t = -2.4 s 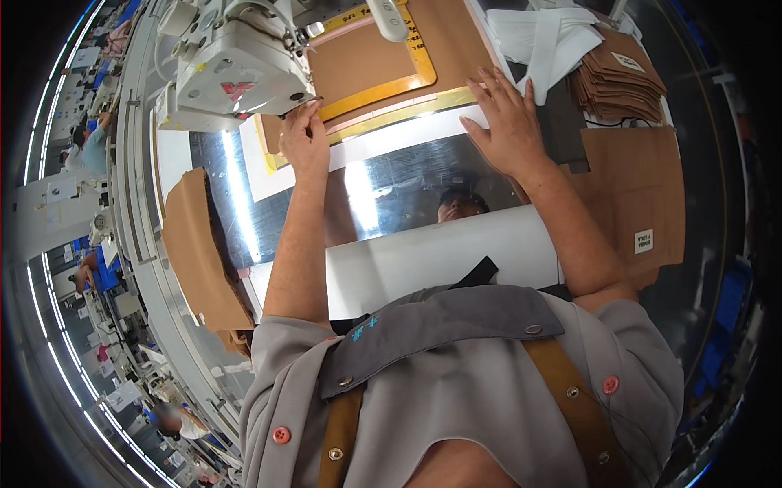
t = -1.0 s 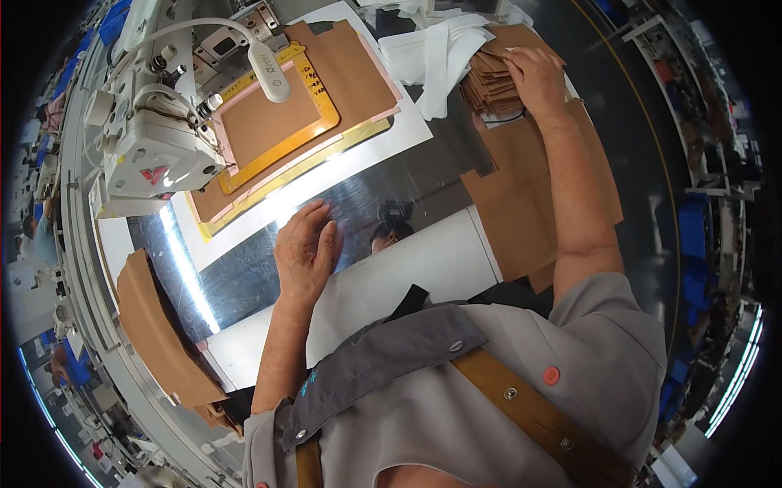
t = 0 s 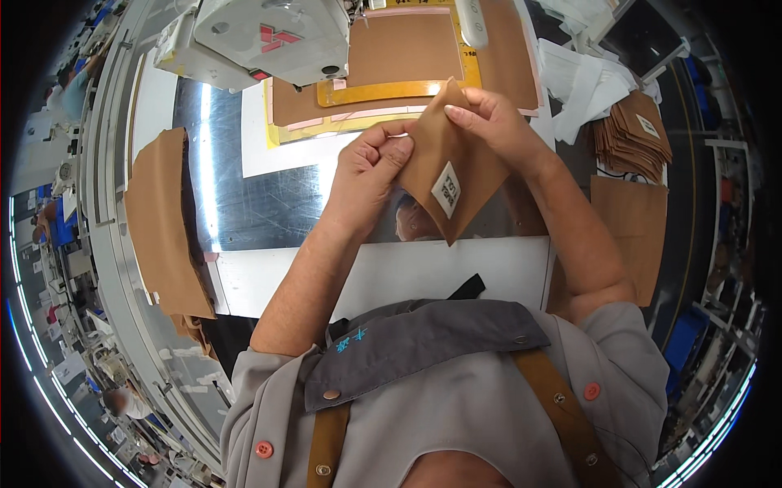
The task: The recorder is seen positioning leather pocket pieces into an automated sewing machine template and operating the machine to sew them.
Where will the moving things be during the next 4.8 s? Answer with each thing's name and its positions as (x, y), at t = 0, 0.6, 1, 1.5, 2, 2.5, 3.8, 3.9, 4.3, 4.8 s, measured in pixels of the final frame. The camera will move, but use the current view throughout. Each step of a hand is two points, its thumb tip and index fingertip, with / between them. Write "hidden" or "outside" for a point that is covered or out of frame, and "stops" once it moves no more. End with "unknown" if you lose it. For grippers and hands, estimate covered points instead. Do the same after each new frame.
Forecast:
brown pocket piece with white label: (450, 165) (407, 61) (400, 59) (396, 59) stops
left hand: (407, 139)/(416, 128) (361, 106)/(355, 100) (365, 120)/(353, 92) (366, 116)/(347, 90) (357, 120)/(339, 92) (352, 117)/(341, 91) (356, 119)/(343, 94) (357, 119)/(343, 94) (364, 121)/(340, 95) (382, 123)/(355, 93)
right hand: (447, 107)/(436, 106) (374, 22)/(373, 15) (363, 21)/(366, 16) (359, 19)/(363, 15) (358, 23)/(367, 19) (359, 25)/(362, 19) (360, 54)/(355, 34) (354, 57)/(351, 33) (350, 67)/(348, 32) (354, 78)/(349, 29)

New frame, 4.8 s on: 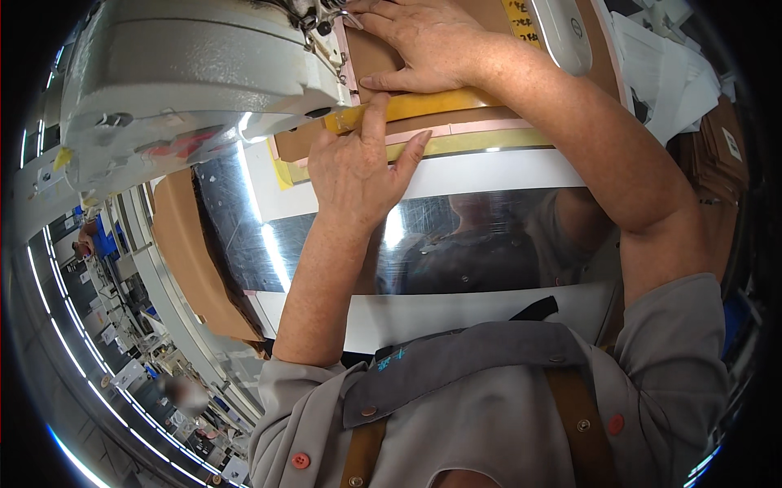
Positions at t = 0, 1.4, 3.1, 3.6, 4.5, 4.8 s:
brown pocket piece with white label: (425, 44) (424, 31) (446, 96) (449, 122) (449, 136) (450, 135)
large brown fabric panel: (430, 49) (430, 49) (456, 109) (458, 132) (457, 147) (460, 144)
left hand: (423, 135)/(381, 97) (434, 129)/(378, 95) (448, 213)/(412, 161) (447, 234)/(416, 186) (417, 153)/(407, 111) (450, 150)/(429, 96)
right hand: (376, 76)/(355, 10) (370, 57)/(359, 10) (390, 104)/(376, 74) (394, 137)/(382, 92) (449, 133)/(438, 102) (514, 82)/(527, 61)

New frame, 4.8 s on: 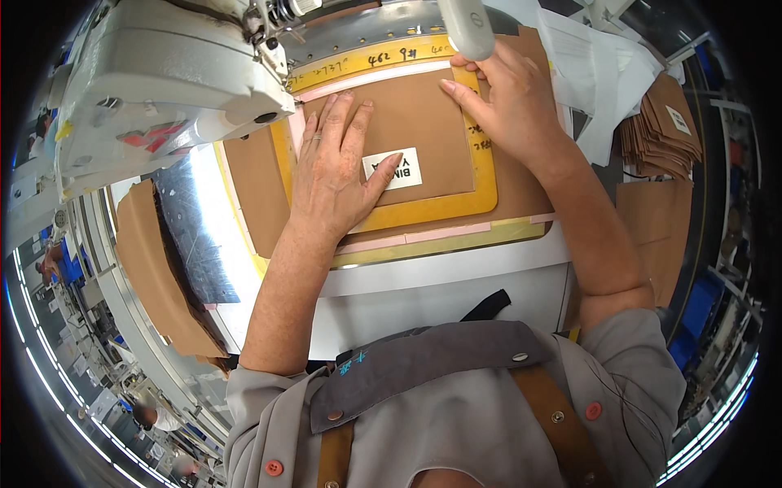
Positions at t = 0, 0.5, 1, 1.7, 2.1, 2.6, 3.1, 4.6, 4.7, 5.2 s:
brown pocket piece with white label: (389, 140) (387, 141) (388, 140) (388, 142) (387, 143) (387, 145) (389, 144) (340, 150) (336, 152) (317, 160)
large brown fabric panel: (393, 145) (392, 146) (393, 146) (394, 147) (393, 147) (394, 149) (394, 148) (353, 153) (350, 155) (334, 162)
left hand: (390, 155)/(368, 105) (424, 156)/(409, 99) (428, 152)/(429, 95) (434, 154)/(433, 95) (436, 154)/(429, 95) (392, 156)/(371, 105) (369, 157)/(343, 115) (345, 162)/(336, 114) (356, 164)/(351, 116) (370, 163)/(364, 115)
right hand: (448, 86)/(460, 66) (446, 68)/(456, 66) (449, 77)/(460, 78) (443, 118)/(453, 101) (445, 121)/(454, 103) (419, 142)/(420, 93) (417, 144)/(415, 93) (388, 146)/(389, 100) (392, 140)/(391, 95) (379, 146)/(373, 101)

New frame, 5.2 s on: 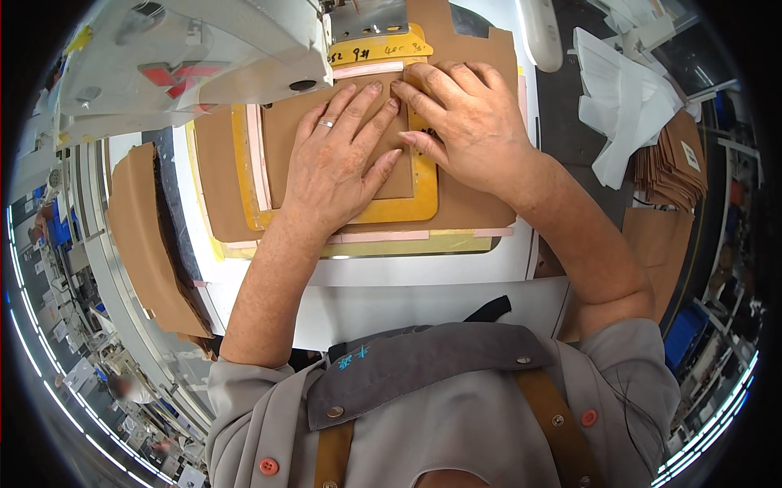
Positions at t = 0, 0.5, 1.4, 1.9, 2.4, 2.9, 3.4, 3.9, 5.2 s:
brown pocket piece with white label: (338, 140) (318, 143) (287, 149) (281, 153) (278, 155) (281, 155) (279, 154) (279, 153) (279, 129)
large brown fabric panel: (354, 145) (336, 147) (308, 151) (302, 155) (300, 156) (301, 156) (299, 154) (299, 154) (299, 131)
left hand: (393, 152)/(395, 102) (369, 152)/(363, 104) (345, 149)/(343, 105) (346, 147)/(343, 98) (348, 145)/(342, 97) (343, 139)/(343, 94) (347, 126)/(349, 102) (345, 128)/(349, 102) (343, 119)/(345, 99)
right hand: (405, 136)/(406, 90) (382, 136)/(382, 85) (363, 144)/(357, 99) (364, 144)/(356, 96) (368, 143)/(358, 100) (375, 216)/(361, 186) (374, 220)/(369, 195) (373, 222)/(367, 195) (367, 195)/(360, 164)

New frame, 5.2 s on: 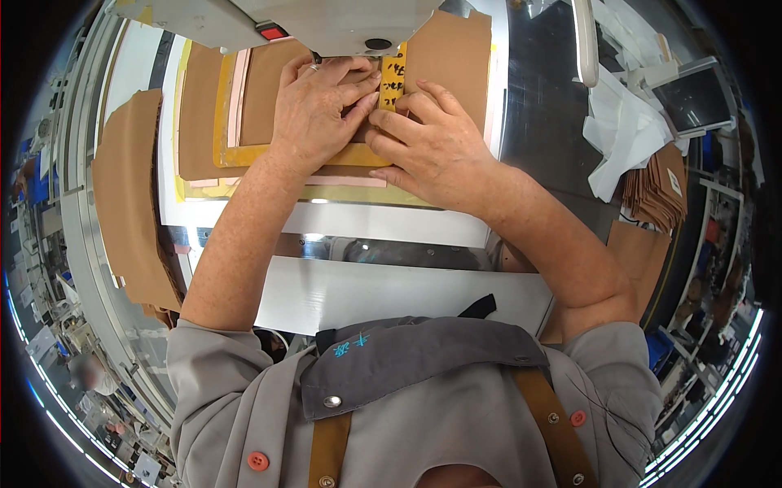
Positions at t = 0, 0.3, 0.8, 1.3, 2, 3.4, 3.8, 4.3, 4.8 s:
brown pocket piece with white label: (310, 91) (313, 81) (313, 70) (306, 64) (291, 52) (447, 27) (447, 27) (447, 27) (434, 135)
large brown fabric panel: (330, 98) (332, 87) (331, 75) (331, 68) (334, 58) (408, 40) (408, 40) (461, 36) (432, 129)
left hand: (370, 98)/(375, 79) (362, 98)/(380, 73) (363, 105)/(373, 75) (375, 111)/(373, 73) (357, 91)/(359, 59) (264, 200)/(244, 182) (271, 159)/(251, 140) (318, 81)/(310, 70) (291, 163)/(273, 174)
right hand: (380, 175)/(380, 143) (384, 157)/(382, 130) (388, 139)/(387, 105) (398, 113)/(399, 82) (410, 81)/(403, 53) (482, 109)/(498, 79) (531, 105)/(557, 90) (528, 104)/(539, 91) (538, 187)/(551, 171)

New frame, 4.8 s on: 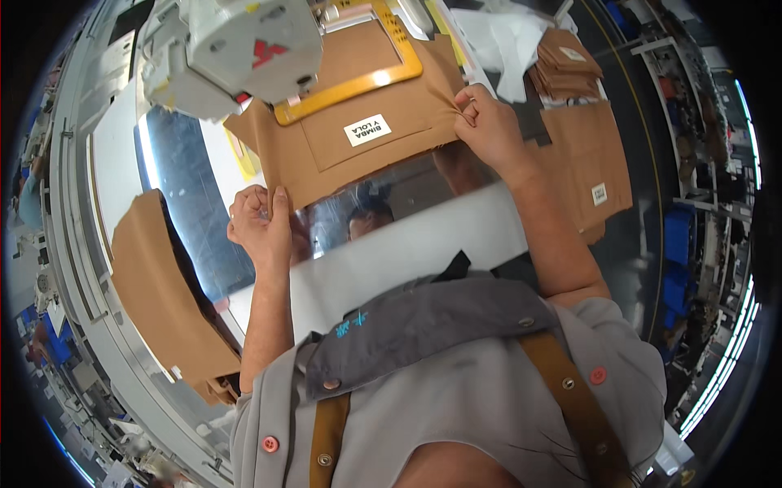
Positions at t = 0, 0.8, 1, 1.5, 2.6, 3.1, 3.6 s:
brown pocket piece with white label: (364, 122) (377, 202) (372, 202) (367, 207) (574, 168) (586, 174) (586, 174)
large brown fabric panel: (360, 118) (376, 190) (374, 189) (364, 185) (563, 162) (575, 170) (575, 170)
left hand: (281, 193)/(272, 208) (292, 263)/(281, 263) (280, 259)/(270, 256) (277, 275)/(268, 264) (491, 237)/(477, 222) (387, 246)/(376, 237) (359, 258)/(352, 252)
right hand: (459, 120)/(460, 103) (475, 201)/(490, 187) (467, 195)/(477, 186) (448, 203)/(463, 192) (628, 195)/(635, 193) (525, 110)/(527, 108) (511, 97)/(510, 96)

